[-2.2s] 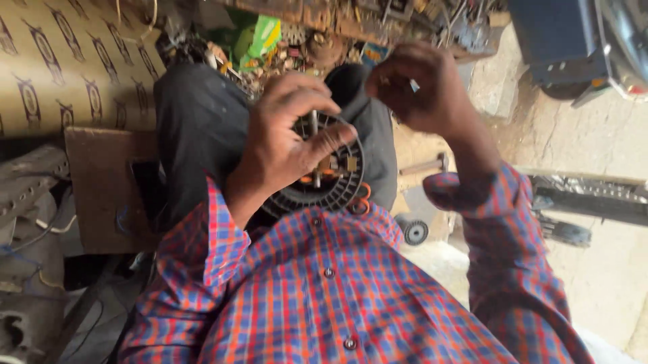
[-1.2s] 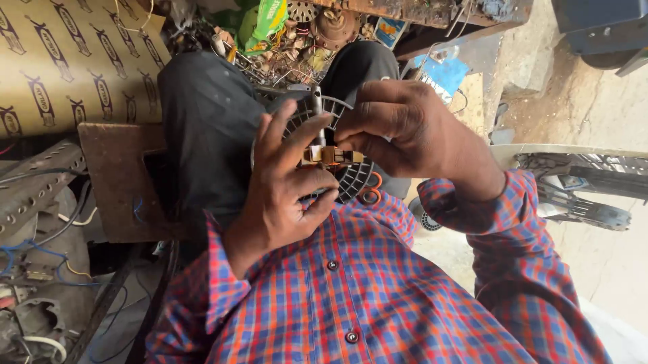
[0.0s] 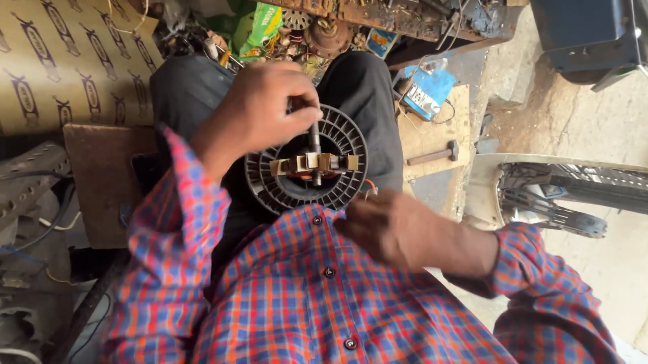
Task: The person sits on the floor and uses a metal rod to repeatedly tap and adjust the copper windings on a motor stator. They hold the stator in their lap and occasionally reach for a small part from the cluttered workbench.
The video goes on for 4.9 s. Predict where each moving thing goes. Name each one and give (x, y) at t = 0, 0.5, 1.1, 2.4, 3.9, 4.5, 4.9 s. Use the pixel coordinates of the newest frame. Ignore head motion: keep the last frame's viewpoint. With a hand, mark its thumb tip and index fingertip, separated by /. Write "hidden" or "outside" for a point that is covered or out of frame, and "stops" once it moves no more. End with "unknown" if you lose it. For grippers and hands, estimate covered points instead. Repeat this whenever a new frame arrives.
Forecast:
left hand: (317, 114)/(309, 108) (344, 122)/(338, 112) (367, 121)/(343, 117) (316, 185)/(314, 145) (316, 188)/(315, 175) (308, 190)/(301, 186) (312, 177)/(314, 170)
right hand: (360, 233)/(347, 220) (392, 118)/(392, 110) (433, 119)/(435, 116) (366, 129)/(382, 126) (338, 126)/(337, 120) (339, 105)/(336, 97) (442, 87)/(439, 88)

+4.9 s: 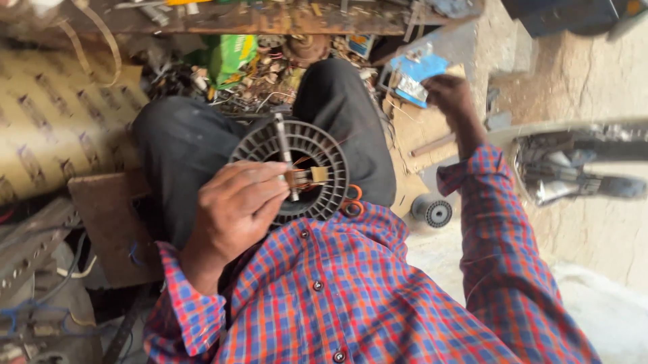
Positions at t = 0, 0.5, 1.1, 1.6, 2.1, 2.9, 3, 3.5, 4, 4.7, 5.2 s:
motor stator with metal shaft and copper windings: (292, 179) (285, 174) (289, 159) (292, 165) (289, 157) (283, 164) (281, 169) stops
thin copper wire strand: (339, 139) (285, 105) (338, 125) (334, 126) hidden hidden hidden hidden (308, 190) hidden hidden
left hand: (285, 188)/(283, 181) (272, 175)/(269, 167) (288, 167)/(283, 154) (289, 175)/(285, 165) (284, 164)/(283, 151) (282, 190)/(273, 192) (261, 168)/(257, 169) (301, 201)/(297, 192) (303, 123)/(291, 116) (295, 138)/(285, 131) (292, 197)/(293, 180)
right hand: (423, 70)/(420, 72) (415, 35)/(423, 12) (304, 165)/(308, 154) (309, 165)/(312, 158) (307, 130)/(284, 117) (289, 118)/(294, 109) (300, 96)/(306, 92) (318, 189)/(323, 179) (345, 209)/(330, 204) (347, 204)/(332, 196) (318, 204)/(304, 197)

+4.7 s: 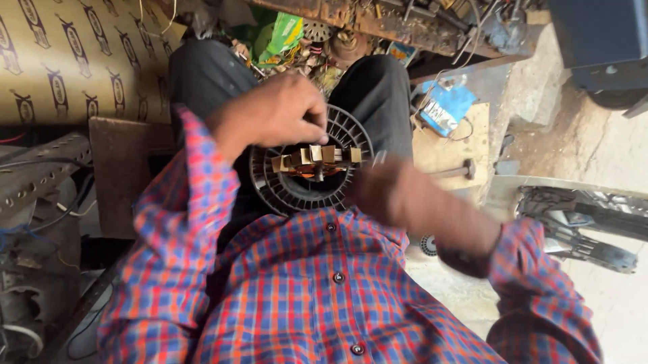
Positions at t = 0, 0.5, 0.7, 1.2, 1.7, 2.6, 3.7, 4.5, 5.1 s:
motor stator with metal shaft and copper windings: (318, 158) (321, 160) (324, 161) (319, 163) (333, 165) (324, 160) (335, 169) (342, 170) (328, 167)
left hand: (333, 130)/(324, 121) (320, 188)/(326, 171) (325, 180)/(321, 177) (336, 132)/(323, 120) (331, 143)/(320, 138) (359, 130)/(352, 119) (327, 136)/(318, 139) (333, 163)/(324, 160) (325, 202)/(338, 192)
right hand: (370, 208)/(357, 196) (349, 200)/(338, 189) (351, 138)/(345, 138) (365, 212)/(352, 207) (382, 83)/(375, 79) (370, 199)/(372, 190) (370, 89)/(369, 84) (363, 105)/(371, 99) (359, 198)/(351, 191)

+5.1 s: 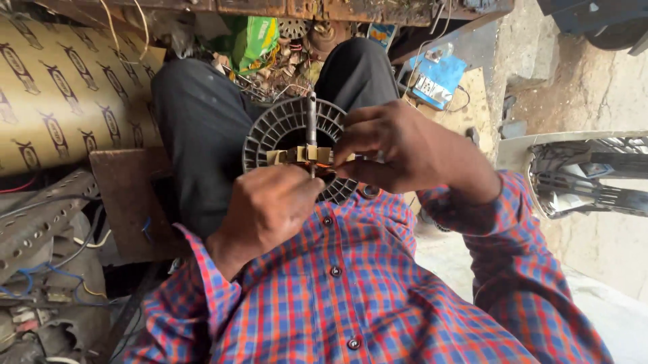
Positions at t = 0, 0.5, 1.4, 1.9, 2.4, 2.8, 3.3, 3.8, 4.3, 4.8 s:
motor stator with metal shaft and copper windings: (311, 157) (313, 158) (315, 157) (303, 160) (298, 169) (251, 202) (260, 217) (260, 215) (265, 215) (265, 214)
large black ribbed plastic spool: (301, 149) (301, 149) (301, 149) (301, 149) (301, 149) (272, 184) (259, 199) (263, 197) stops
small spool of copper wire with white label: hidden hidden hidden hidden hidden (362, 102) (350, 109) (372, 102) (383, 119) (380, 108)
thin copper wire strand: hidden hidden hidden (362, 114) (372, 80) (372, 80) (372, 80) (372, 80) (384, 92) (395, 103)
left hand: (317, 192)/(326, 180) (333, 92)/(330, 90) (305, 172)/(300, 163) (298, 176)/(274, 132) (248, 167)/(237, 111) (270, 133)/(270, 111) (252, 166)/(254, 149) (258, 165)/(259, 146) (263, 162)/(264, 143) (265, 160)/(265, 139)
right hand: (345, 181)/(335, 176) (394, 99)/(395, 94) (348, 93)/(344, 88) (443, 58)/(443, 62) unknown

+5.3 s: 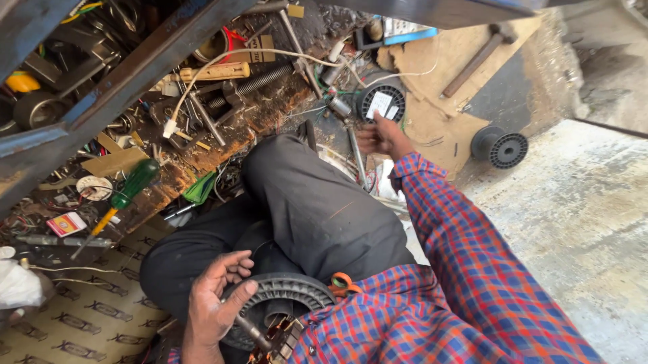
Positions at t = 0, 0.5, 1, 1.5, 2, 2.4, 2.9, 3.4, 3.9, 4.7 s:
motor stator with metal shaft and copper windings: (278, 346) (276, 315) (285, 248) (289, 245) (276, 302) (283, 292) (261, 327) (267, 314) (270, 305) (278, 292)
large black ribbed plastic spool: (276, 313) (281, 294) (273, 306) (267, 320) stops
thin copper wire strand: (342, 209) (300, 340) hidden hidden hidden hidden hidden hidden hidden hidden
left hand: (255, 283)/(247, 252) (255, 247)/(247, 225) (249, 210)/(238, 202) (237, 209)/(223, 196) (267, 352)/(252, 353) (271, 337)/(257, 344) (244, 362)/(216, 359) (230, 339)/(213, 338) (283, 351)/(275, 353) (258, 295)/(242, 289)
right hand: (369, 102)/(359, 121) (463, 82)/(456, 79) (449, 155)/(433, 157) (497, 90)/(482, 92) (285, 309)/(268, 296) (290, 301)/(280, 282) (284, 272)/(269, 255) (248, 250)/(249, 243) outside (321, 281)/(311, 278)

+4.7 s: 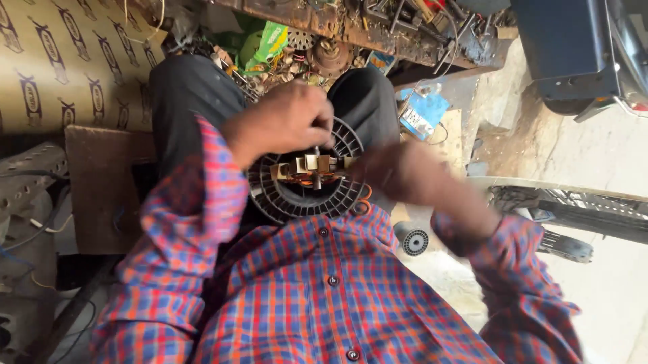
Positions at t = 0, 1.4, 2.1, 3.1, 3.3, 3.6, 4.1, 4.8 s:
motor stator with metal shaft and copper windings: (316, 166) (322, 168) (322, 168) (333, 166) (320, 169) (323, 168) (327, 172) (319, 171)
left hand: (345, 135)/(336, 122) (346, 150)/(344, 136) (341, 152)/(339, 143) (327, 158)/(314, 154) (356, 134)/(347, 119) (322, 190)/(320, 185) (338, 160)/(332, 153) (336, 203)/(326, 193)
right hand: (369, 173)/(363, 166) (364, 227)/(356, 217) (367, 229)/(359, 218) (368, 101)/(361, 94) (378, 162)/(368, 153) (343, 145)/(337, 138) (365, 238)/(362, 229) (350, 177)/(350, 172)

